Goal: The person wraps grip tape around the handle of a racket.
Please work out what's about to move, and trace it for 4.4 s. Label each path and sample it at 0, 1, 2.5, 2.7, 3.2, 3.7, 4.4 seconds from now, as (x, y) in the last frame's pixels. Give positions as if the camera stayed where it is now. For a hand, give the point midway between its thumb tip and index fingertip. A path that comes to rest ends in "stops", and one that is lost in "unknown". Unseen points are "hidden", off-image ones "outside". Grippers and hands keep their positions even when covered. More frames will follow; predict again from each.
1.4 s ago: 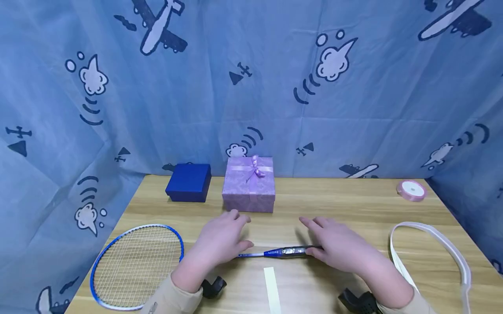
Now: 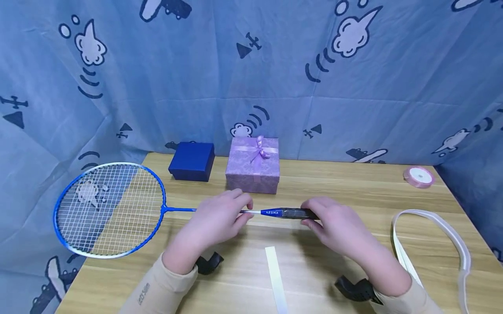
blue and white badminton racket: (224, 211) (195, 201) (180, 187) (183, 184) (191, 179) (185, 183) (178, 183)
white grip tape strip: (275, 277) (275, 277) (284, 231) (286, 231) (291, 224) (292, 228) (283, 222)
left hand: (260, 214) (274, 202) (275, 181) (277, 179) (282, 179) (273, 177) (267, 177)
right hand: (309, 216) (282, 254) (288, 192) (290, 189) (298, 189) (294, 192) (287, 185)

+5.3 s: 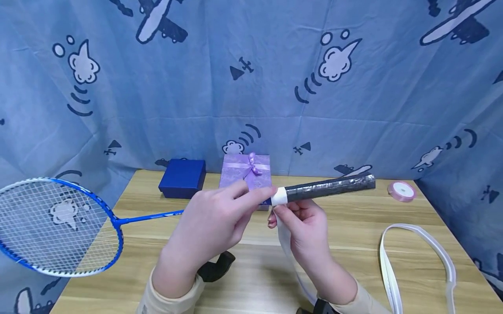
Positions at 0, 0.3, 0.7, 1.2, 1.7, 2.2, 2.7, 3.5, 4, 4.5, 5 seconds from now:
blue and white badminton racket: (181, 213) (181, 212) (181, 211) (182, 213) (182, 217) (181, 221) (186, 209) (176, 211) (178, 217) (238, 202) (217, 199)
white grip tape strip: (284, 240) (285, 240) (282, 241) (281, 241) (279, 240) (280, 240) (287, 237) (284, 237) (287, 239) (305, 234) (317, 231)
left hand: (270, 200) (269, 198) (275, 200) (273, 198) (273, 199) (270, 206) (273, 199) (264, 194) (269, 205) (252, 201) (215, 194)
right hand: (283, 203) (283, 204) (281, 206) (281, 207) (279, 208) (279, 201) (287, 203) (279, 211) (279, 200) (302, 198) (317, 192)

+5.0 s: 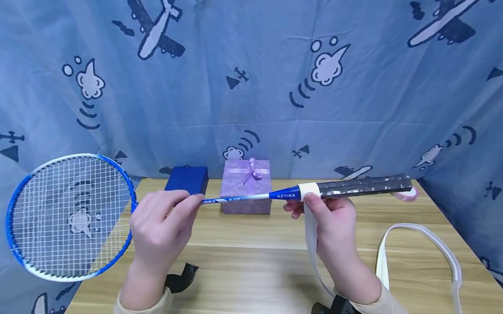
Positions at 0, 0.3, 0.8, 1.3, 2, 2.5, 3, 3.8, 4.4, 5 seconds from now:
blue and white badminton racket: (212, 201) (210, 200) (205, 203) (209, 203) (209, 206) (207, 207) (206, 209) stops
white grip tape strip: (310, 229) (312, 230) (312, 237) (315, 236) stops
left hand: (210, 196) (205, 197) (200, 201) (204, 201) (203, 205) (202, 205) (203, 207) (210, 213) stops
right hand: (310, 192) (311, 189) (304, 198) (311, 198) (311, 202) (310, 194) (311, 200) (311, 203) (308, 206) (306, 195)

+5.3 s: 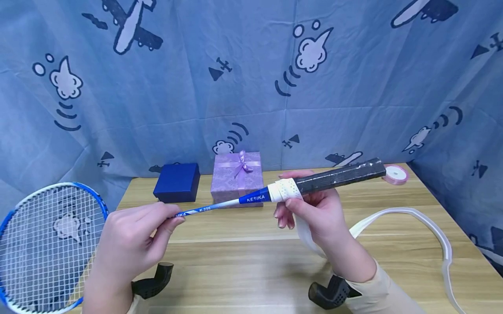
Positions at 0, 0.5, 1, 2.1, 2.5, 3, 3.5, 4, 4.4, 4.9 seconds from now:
blue and white badminton racket: (189, 213) (194, 206) (193, 207) (191, 209) (189, 192) (184, 194) (183, 196) (186, 197) (185, 203) (180, 205)
white grip tape strip: (303, 229) (301, 223) (302, 224) (301, 222) (307, 217) (309, 217) (305, 219) (311, 223) (305, 220) (306, 226)
left hand: (191, 217) (195, 206) (195, 210) (193, 211) (166, 193) (159, 194) (170, 193) (174, 199) stops
right hand: (291, 188) (294, 187) (296, 190) (296, 188) (308, 183) (308, 178) (306, 185) (307, 176) (305, 184) (300, 188)

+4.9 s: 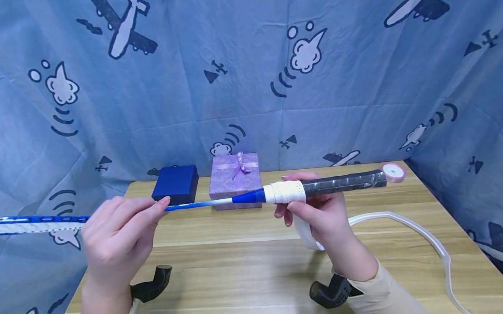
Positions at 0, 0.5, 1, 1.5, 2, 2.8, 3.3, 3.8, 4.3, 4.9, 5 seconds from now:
left hand: (172, 204) (184, 208) (183, 210) (180, 209) (181, 207) (181, 214) (181, 211) (180, 212) (183, 209) (186, 211) (188, 211)

